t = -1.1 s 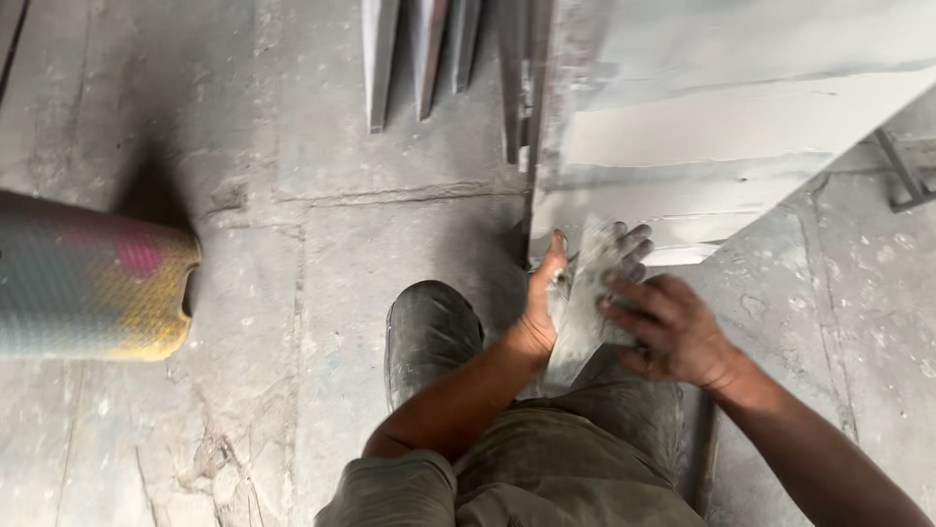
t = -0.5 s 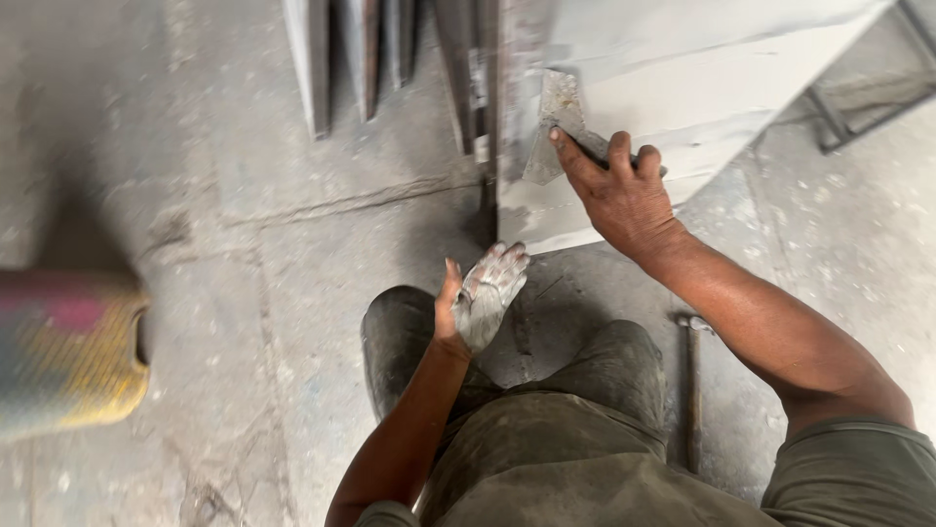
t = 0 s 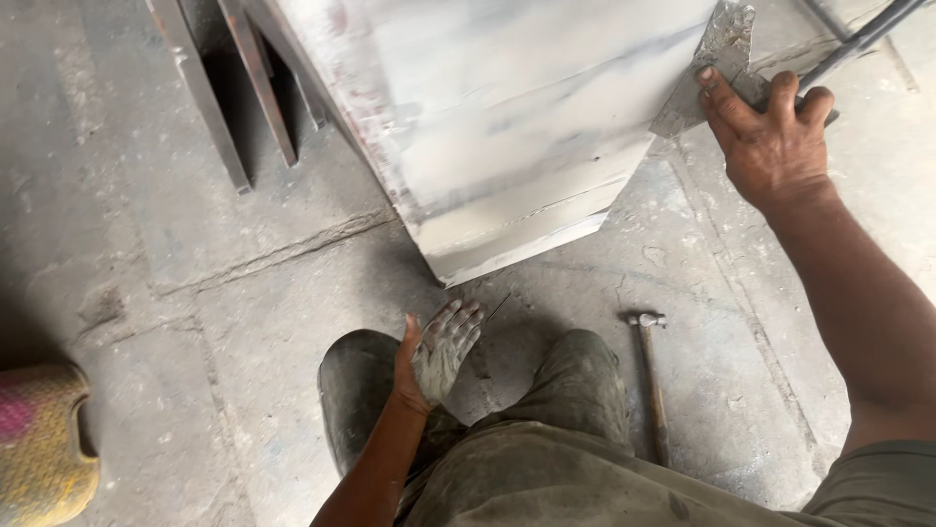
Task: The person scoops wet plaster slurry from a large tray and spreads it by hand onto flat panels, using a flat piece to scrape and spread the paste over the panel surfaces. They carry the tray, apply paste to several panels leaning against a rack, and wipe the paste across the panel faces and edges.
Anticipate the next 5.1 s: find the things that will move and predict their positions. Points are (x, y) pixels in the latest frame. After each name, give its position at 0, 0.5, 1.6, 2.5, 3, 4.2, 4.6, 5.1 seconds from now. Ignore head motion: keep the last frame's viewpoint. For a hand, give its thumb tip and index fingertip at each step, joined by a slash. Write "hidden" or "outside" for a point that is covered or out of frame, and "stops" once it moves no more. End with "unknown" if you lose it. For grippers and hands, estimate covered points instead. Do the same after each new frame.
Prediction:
wide plaster-coated metal scraper: (714, 76) (638, 276) (463, 360) (659, 77) (669, 75) (373, 334) (307, 385) (352, 373)
left hand: (407, 311)/(462, 299) (499, 304)/(542, 275) (416, 288)/(481, 253) (349, 281)/(419, 260) (304, 314)/(372, 286) (393, 398)/(395, 380) (322, 427)/(322, 410) (359, 413)/(360, 394)
right hand: (729, 120)/(713, 107) (661, 294)/(632, 283) (502, 391)/(477, 363) (632, 102)/(654, 98) (622, 114)/(643, 101) (419, 358)/(386, 330) (540, 401)/(545, 358) (467, 202)/(423, 170)

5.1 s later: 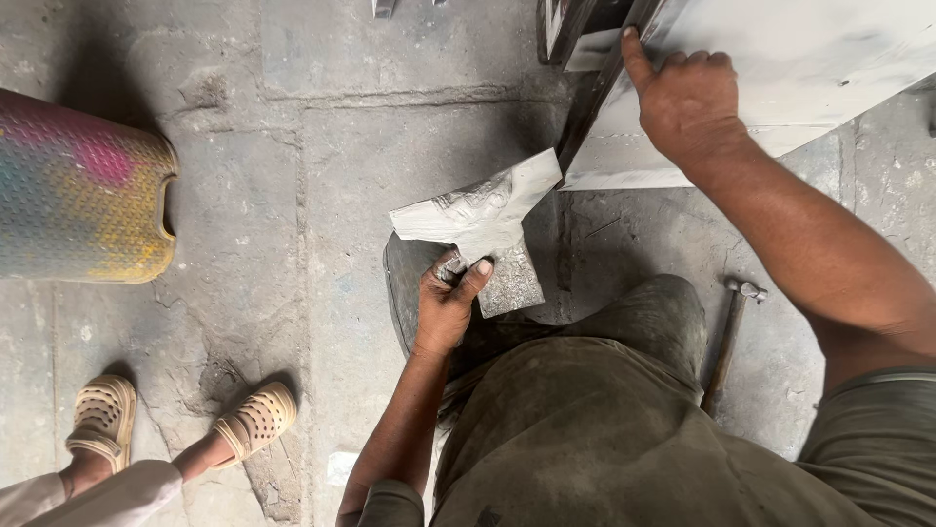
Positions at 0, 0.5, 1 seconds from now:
wide plaster-coated metal scraper: (488, 224) (495, 217) (528, 253)
left hand: (487, 264)/(486, 248) (482, 260)/(486, 251) (466, 275)/(480, 248)
right hand: (666, 89)/(635, 35) (598, 162)/(586, 126) (580, 286)/(564, 238)

